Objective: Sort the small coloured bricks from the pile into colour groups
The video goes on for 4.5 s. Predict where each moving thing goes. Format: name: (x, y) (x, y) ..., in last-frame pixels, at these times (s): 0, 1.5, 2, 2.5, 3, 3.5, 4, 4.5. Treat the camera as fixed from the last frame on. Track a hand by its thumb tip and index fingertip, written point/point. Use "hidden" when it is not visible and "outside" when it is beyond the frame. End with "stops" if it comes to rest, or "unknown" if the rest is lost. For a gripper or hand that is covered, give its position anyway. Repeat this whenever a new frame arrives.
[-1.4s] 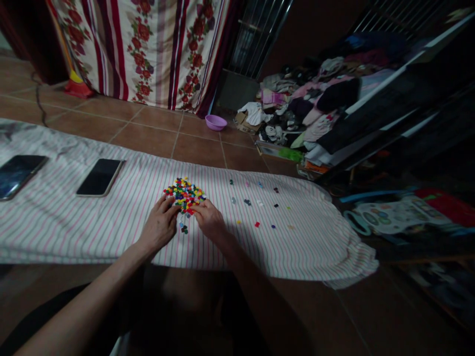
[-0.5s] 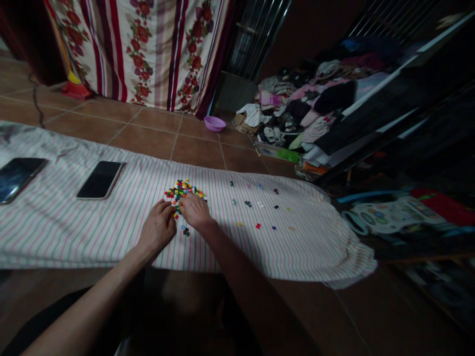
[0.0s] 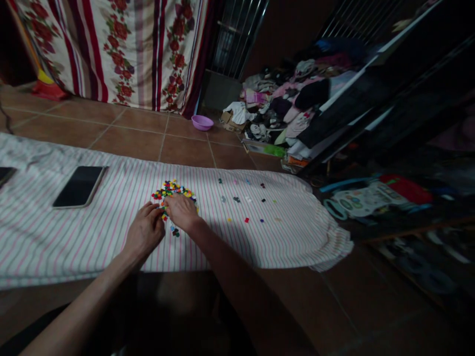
lime green brick: hidden (267, 196) (276, 201) stops
right hand: (168, 206)/(167, 206) (268, 200)/(264, 198) (280, 201)/(276, 202) (278, 205)/(274, 202) (281, 206)/(276, 200) (265, 197)/(259, 192) (203, 208)/(195, 206) (189, 212)/(182, 210)

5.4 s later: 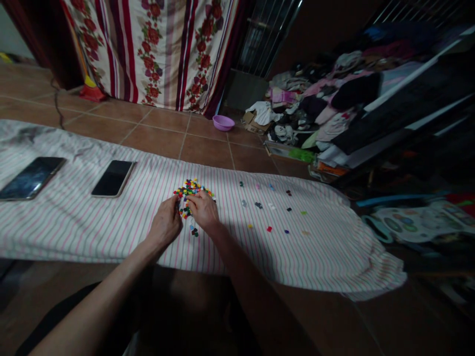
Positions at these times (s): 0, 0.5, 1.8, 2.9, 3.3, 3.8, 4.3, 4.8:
dark blue brick: hidden hidden (277, 221) (286, 231) stops
yellow brick: hidden hidden hidden hidden (218, 212) (216, 214) (216, 216) (250, 222)
left hand: (176, 211)/(180, 197) (179, 210)/(183, 196) (179, 211)/(181, 199) (178, 212)/(181, 200) (178, 212)/(184, 205) (178, 212)/(184, 208) stops
right hand: (191, 202)/(186, 199) (184, 199)/(182, 202) (280, 224)/(276, 222) (290, 235)/(288, 228) (261, 222)/(256, 217) (218, 216)/(217, 213) (219, 222)/(218, 219) (249, 226)/(248, 224)

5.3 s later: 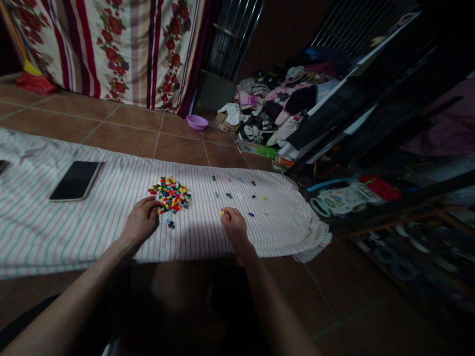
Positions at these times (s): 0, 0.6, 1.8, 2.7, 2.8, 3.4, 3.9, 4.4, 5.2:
tan brick: hidden hidden hidden hidden hidden (181, 206) (190, 209) (249, 212) (267, 214)
right hand: (225, 216)/(221, 213) (225, 219)/(221, 214) (221, 214)/(218, 212) (208, 214)/(201, 210) (201, 214)/(194, 212) (183, 209)/(182, 210) (194, 213)/(187, 212) (252, 213)/(249, 211) (268, 218)/(267, 213)

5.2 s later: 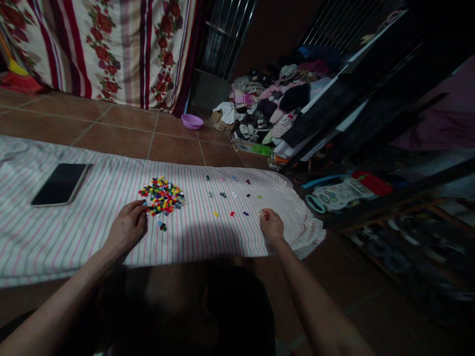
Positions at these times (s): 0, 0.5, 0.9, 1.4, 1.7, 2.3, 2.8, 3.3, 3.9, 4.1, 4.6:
right hand: (263, 216)/(262, 212) (260, 215)/(257, 214) (262, 216)/(258, 213) (263, 216)/(258, 211) (265, 214)/(263, 208) (206, 207)/(201, 204) (178, 214)/(171, 211) (174, 214)/(166, 210) (173, 215)/(167, 209) stops

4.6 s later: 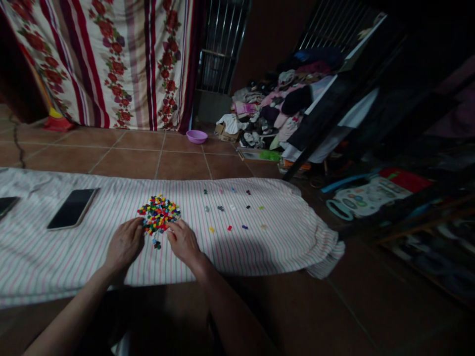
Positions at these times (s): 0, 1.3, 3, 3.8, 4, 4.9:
left hand: (141, 231)/(146, 224) (147, 221)/(153, 223) (152, 213)/(153, 207) unknown
right hand: (169, 232)/(165, 225) (162, 216)/(159, 215) (255, 211)/(251, 210) (244, 209)/(240, 206) (219, 216)/(213, 214) (173, 223)/(166, 221)

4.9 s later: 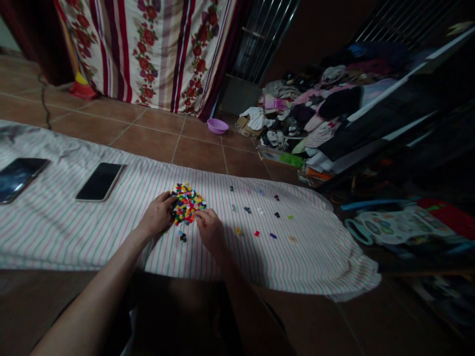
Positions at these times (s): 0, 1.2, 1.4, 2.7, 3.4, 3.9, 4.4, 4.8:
lime green brick: hidden hidden hidden hidden (208, 204) (253, 211) (294, 222) (292, 220)
left hand: (169, 207)/(178, 199) (163, 212)/(175, 206) (163, 215)/(179, 205) (169, 215)/(179, 205) (169, 213)/(178, 205) (169, 207)/(176, 204) stops
right hand: (200, 218)/(192, 214) (189, 208)/(182, 203) (188, 208)/(182, 204) (185, 207)/(180, 201) (211, 208)/(206, 203) (255, 215)/(251, 210) (299, 225)/(297, 222) (295, 224)/(293, 221)

